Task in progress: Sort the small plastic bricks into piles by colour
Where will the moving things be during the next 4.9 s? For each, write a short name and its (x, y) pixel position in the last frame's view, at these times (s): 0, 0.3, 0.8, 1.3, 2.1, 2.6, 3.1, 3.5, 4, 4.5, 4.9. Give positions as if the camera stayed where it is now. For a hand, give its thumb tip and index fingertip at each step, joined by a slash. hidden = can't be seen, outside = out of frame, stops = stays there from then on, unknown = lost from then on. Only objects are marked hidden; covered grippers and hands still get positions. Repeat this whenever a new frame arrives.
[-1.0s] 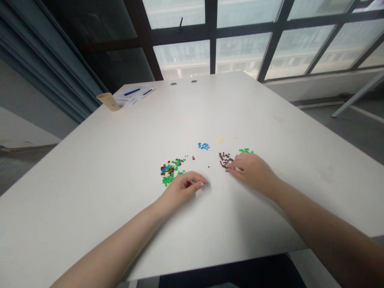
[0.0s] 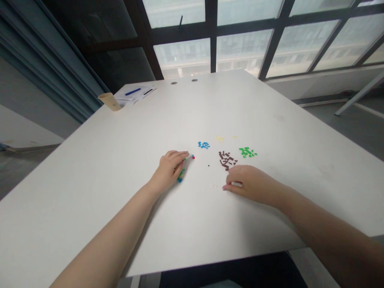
red square brick: (194, 158) (192, 163) (195, 168) (209, 186) (238, 178) stops
green brick: hidden hidden hidden hidden hidden hidden hidden (209, 189) (222, 166) (248, 150) (246, 149)
left hand: (183, 163)/(189, 156) (191, 168)/(196, 162) (195, 171)/(200, 167) (205, 186)/(204, 179) (198, 176)/(196, 170) (180, 164)/(181, 164) (189, 171)/(191, 172) (207, 188)/(208, 196) (202, 180)/(203, 185) (189, 165)/(187, 169) (187, 164)/(186, 168)
right hand: (225, 187)/(231, 189) (220, 196)/(228, 199) (218, 189)/(222, 192) (211, 191)/(208, 187) (241, 179)/(238, 178) unknown

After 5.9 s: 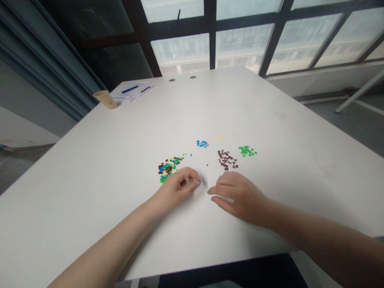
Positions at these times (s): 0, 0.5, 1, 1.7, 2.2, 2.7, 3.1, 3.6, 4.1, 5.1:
blue brick: (198, 182) (208, 195) (208, 144) hidden hidden hidden hidden hidden hidden hidden
tiny blue brick: (191, 154) (191, 154) (191, 154) (191, 154) (192, 154) (193, 144) (195, 141) (197, 142) hidden hidden
left hand: (197, 180)/(198, 183) (208, 193)/(206, 199) (179, 160)/(180, 164) (187, 169)/(191, 170) (190, 156)/(192, 155) (191, 147)/(194, 148) (191, 143)/(196, 143) (193, 144)/(197, 144) (176, 148)/(177, 149) (183, 155)/(185, 156)
right hand: (216, 200)/(213, 201) (212, 196)/(213, 198) (210, 143)/(210, 145) (200, 272)/(205, 263) (204, 272)/(207, 263) (204, 273)/(207, 264) (204, 271)/(207, 261) (204, 271)/(207, 261) (204, 272)/(208, 264) (204, 265)/(210, 257)

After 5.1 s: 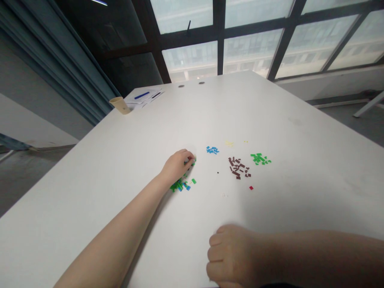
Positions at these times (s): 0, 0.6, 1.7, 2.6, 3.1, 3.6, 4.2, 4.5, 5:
tiny green brick: (194, 159) (217, 181) (263, 155) hidden hidden hidden hidden hidden hidden
tiny green brick: (196, 159) (196, 159) (196, 159) (196, 159) (197, 161) (198, 163) (223, 188) (223, 186) (248, 153)
left hand: (193, 160)/(194, 162) (218, 180)/(217, 184) (225, 195)/(227, 195) (191, 157)/(194, 156) (194, 162)/(197, 163) (197, 164)/(199, 165) (222, 188)/(222, 191) (225, 187)/(224, 190) (222, 185)/(226, 183)
right hand: (216, 283)/(222, 275) (224, 189)/(221, 185) (264, 154)/(264, 155) (251, 167)/(246, 169) (231, 198)/(230, 202) (231, 193)/(231, 198) (227, 190)/(224, 190) (227, 186)/(227, 190) (252, 158)/(249, 160)

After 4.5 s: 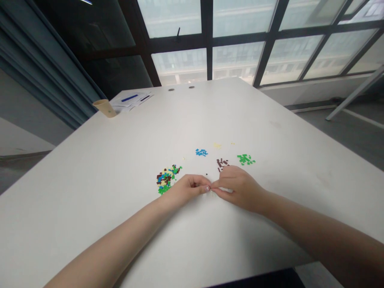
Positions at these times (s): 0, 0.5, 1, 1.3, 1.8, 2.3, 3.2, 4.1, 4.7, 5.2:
tiny green brick: (211, 187) (234, 155) (253, 158) hidden hidden hidden hidden hidden hidden hidden
small yellow brick: hidden hidden hidden hidden hidden hidden hidden (205, 178) (209, 189) (227, 146)
left hand: (212, 189)/(212, 191) (210, 187)/(214, 184) (210, 195)/(215, 192) (208, 191)/(213, 189) (201, 178)/(204, 178) (203, 180)/(205, 179) (175, 157)/(178, 154) (205, 177)/(204, 182) (213, 183)/(209, 193) (213, 185)/(214, 191)
right hand: (215, 188)/(215, 191) (238, 159)/(236, 161) (254, 157)/(254, 159) (256, 152)/(254, 154) (246, 146)/(241, 145) (250, 150)/(249, 151) (225, 184)/(241, 192) (214, 191)/(212, 187) (214, 187)/(215, 191) (229, 144)/(228, 145)

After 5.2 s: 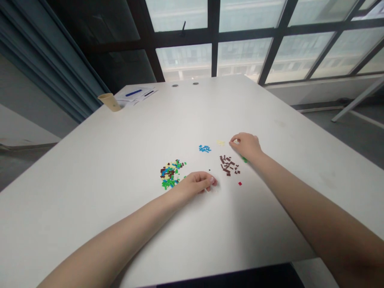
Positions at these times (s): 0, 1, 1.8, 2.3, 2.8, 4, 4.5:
tiny dark green brick: hidden hidden (214, 180) (216, 187) hidden hidden hidden
left hand: (216, 180)/(216, 186) (185, 158)/(191, 156) (217, 180)/(214, 179) (218, 185)/(212, 186) (192, 170)/(191, 170) (179, 178)/(181, 182) (214, 192)/(214, 196)
right hand: (232, 141)/(231, 143) (209, 238)/(220, 237) (224, 192)/(218, 190) (219, 191)/(218, 191) (221, 194)/(222, 199) (235, 228)/(238, 231) (222, 195)/(221, 195)

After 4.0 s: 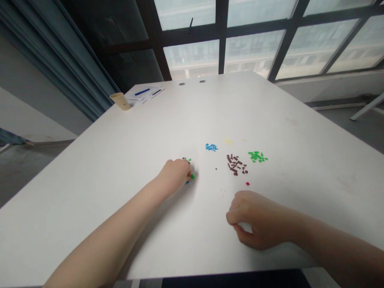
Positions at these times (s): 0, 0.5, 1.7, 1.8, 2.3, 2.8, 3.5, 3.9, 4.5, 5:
small yellow brick: hidden (223, 194) (234, 141) (231, 142) hidden hidden hidden hidden hidden hidden
small green brick: hidden hidden hidden hidden hidden hidden (220, 189) (221, 185) (269, 155) (264, 155)
left hand: (186, 176)/(187, 179) (222, 191)/(221, 195) (234, 237)/(235, 240) (225, 215)/(227, 219) (180, 170)/(184, 171) (185, 169)/(185, 173) (221, 189)/(218, 194) (226, 186)/(222, 189) (223, 186)/(223, 189) (223, 187)/(223, 190)
right hand: (242, 228)/(246, 232) (229, 195)/(229, 194) (238, 142)/(235, 143) (241, 141)/(237, 141) (236, 207)/(237, 213) (237, 205)/(239, 211) (225, 190)/(220, 189) (227, 187)/(224, 191) (276, 153)/(273, 155) (272, 155)/(266, 157)

